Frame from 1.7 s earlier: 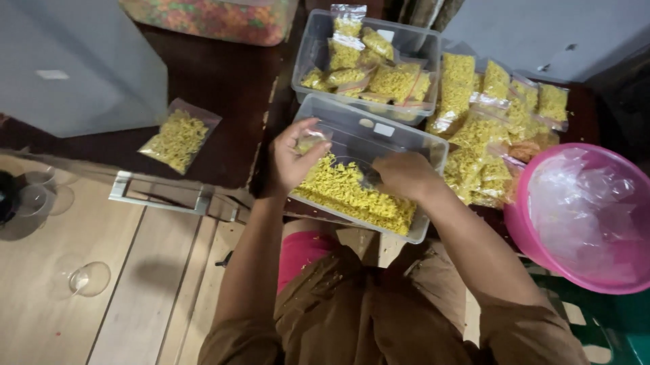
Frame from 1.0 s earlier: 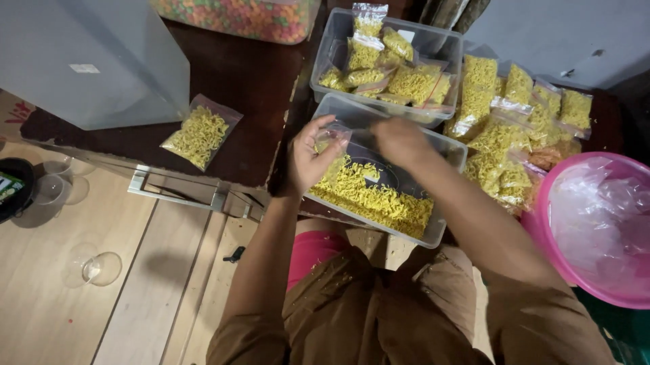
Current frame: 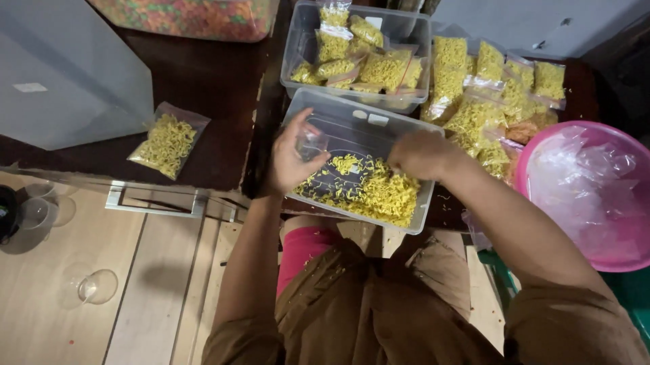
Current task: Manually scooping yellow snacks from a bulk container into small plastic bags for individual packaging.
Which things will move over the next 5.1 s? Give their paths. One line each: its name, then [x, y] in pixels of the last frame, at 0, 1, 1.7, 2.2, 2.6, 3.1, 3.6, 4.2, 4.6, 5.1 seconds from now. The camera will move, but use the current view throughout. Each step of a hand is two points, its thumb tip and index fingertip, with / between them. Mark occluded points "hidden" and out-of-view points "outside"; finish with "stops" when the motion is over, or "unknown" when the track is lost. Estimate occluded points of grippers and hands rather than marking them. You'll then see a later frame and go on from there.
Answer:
clear plastic spoon: [345, 171] [374, 160] [378, 150] [373, 196] [377, 170] [345, 160] [360, 179] [377, 200] [373, 161] [345, 147]
small clear zip bag: [311, 144] [359, 166] [334, 160] [340, 166] [342, 169] [342, 166] [340, 167] [344, 168] [344, 168] [333, 164]
left hand: [329, 157]/[315, 116] [368, 192]/[368, 135] [341, 167]/[328, 118] [344, 175]/[339, 125] [349, 182]/[347, 128] [354, 186]/[346, 128] [346, 181]/[342, 127] [345, 180]/[345, 129] [348, 182]/[349, 130] [343, 178]/[331, 124]
right hand: [402, 166]/[406, 174] [386, 152]/[374, 151] [395, 155]/[390, 157] [387, 193]/[378, 193] [391, 162]/[370, 161] [356, 161]/[346, 158] [410, 147]/[413, 152] [388, 196]/[376, 194] [380, 153]/[369, 154] [364, 145]/[354, 144]

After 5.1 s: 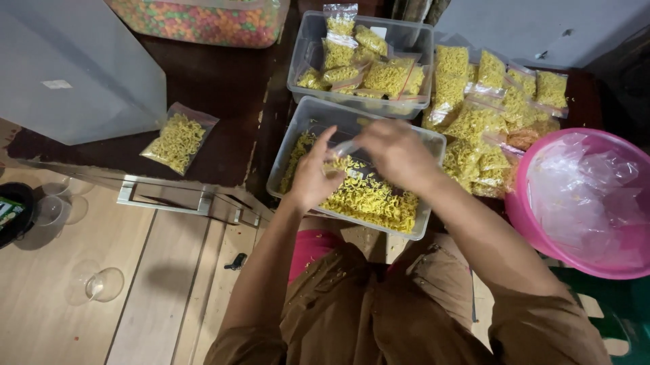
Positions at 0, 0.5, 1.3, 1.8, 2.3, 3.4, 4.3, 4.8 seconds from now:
clear plastic spoon: [345, 148] [362, 194] [362, 161] [339, 159] hidden hidden hidden hidden
small clear zip bag: [334, 165] [330, 161] [336, 169] [335, 164] [333, 164] [365, 182] [363, 172] [364, 169]
left hand: [343, 179]/[332, 126] [337, 170]/[323, 122] [345, 182]/[339, 129] [344, 178]/[333, 125] [343, 178]/[324, 118] [346, 170]/[337, 132] [346, 166]/[339, 139] [346, 161]/[350, 163]
right hand: [363, 147]/[354, 146] [377, 191]/[368, 198] [378, 152]/[371, 158] [352, 159]/[347, 161] [362, 170]/[364, 163] [373, 168]/[377, 153] [378, 162]/[380, 147] [374, 162]/[375, 162]

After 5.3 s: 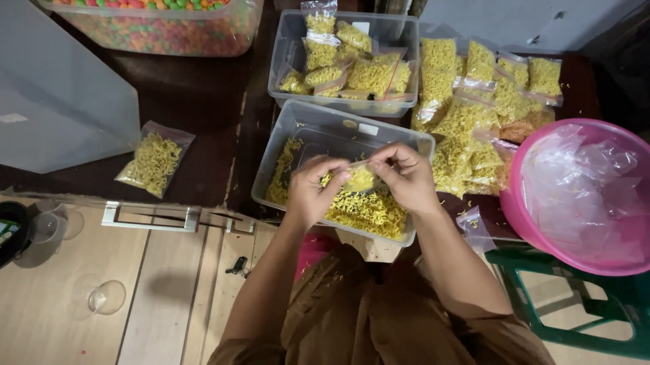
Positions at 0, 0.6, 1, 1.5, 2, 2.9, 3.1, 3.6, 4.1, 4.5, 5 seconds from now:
small clear zip bag: [357, 177] [351, 184] [354, 187] [354, 189] [349, 187] [345, 68] stops
small clear zip bag with red strip: hidden hidden hidden hidden hidden hidden hidden hidden [414, 168] [473, 176] [546, 186]
left hand: [349, 176]/[347, 163] [342, 176]/[346, 178] [347, 179]/[350, 179] [347, 182]/[350, 183] [339, 174]/[343, 174] [339, 169]/[339, 156] [339, 170]/[340, 157] [340, 172]/[339, 159] [352, 179]/[349, 167] stops
right hand: [371, 162]/[371, 160] [358, 176]/[359, 172] [359, 178]/[360, 177] [357, 183]/[357, 182] [360, 184]/[372, 188] [547, 193]/[563, 173] [569, 218]/[551, 207] [619, 195]/[614, 179] [444, 156]/[448, 151] [588, 174]/[617, 151] [635, 171]/[633, 173]

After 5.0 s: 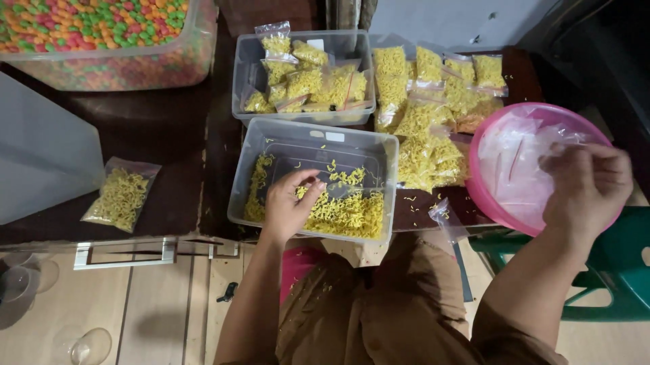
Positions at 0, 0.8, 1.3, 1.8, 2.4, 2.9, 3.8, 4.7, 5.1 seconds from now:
clear plastic spoon: [365, 190] hidden hidden hidden hidden hidden [330, 172] [329, 171] [310, 205]
small clear zip bag: [565, 145] [315, 185] [314, 189] [291, 175] [295, 183] [305, 204] [253, 171] [258, 171] [275, 172]
left hand: [320, 186]/[319, 173] [322, 189]/[316, 185] [334, 206]/[318, 163] [313, 185]/[294, 164] [310, 186]/[300, 170] [327, 224]/[319, 192] [278, 166]/[253, 156] [281, 168]/[257, 157] [294, 172]/[275, 156]
right hand: [573, 146]/[572, 148] [339, 200]/[328, 191] [327, 204]/[329, 206] [361, 201]/[364, 200] [318, 197]/[309, 191] [318, 226]/[316, 218] [342, 174]/[333, 171] [337, 177]/[343, 175] [326, 200]/[335, 203]

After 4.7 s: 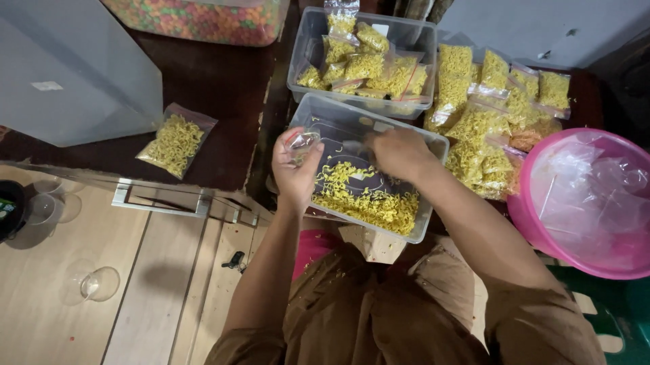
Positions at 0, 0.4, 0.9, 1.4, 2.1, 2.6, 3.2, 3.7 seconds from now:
clear plastic spoon: [370, 160] [346, 190] [360, 196] [374, 202] [359, 159] [373, 136] [386, 201] [392, 201]
small clear zip bag: [303, 145] [319, 150] [339, 160] [344, 163] [350, 169] [335, 159] [340, 161] [347, 166]
left hand: [326, 147]/[305, 131] [337, 154]/[322, 134] [356, 176]/[346, 150] [356, 179]/[351, 153] [363, 187]/[352, 164] [351, 172]/[341, 148] [350, 175]/[344, 148] [355, 178]/[352, 152]
right hand: [375, 167]/[381, 167] [362, 188]/[370, 193] [417, 178]/[422, 186] [381, 197]/[376, 196] [373, 152]/[364, 157] [388, 141]/[381, 136] [394, 197]/[392, 205] [400, 189]/[391, 192]

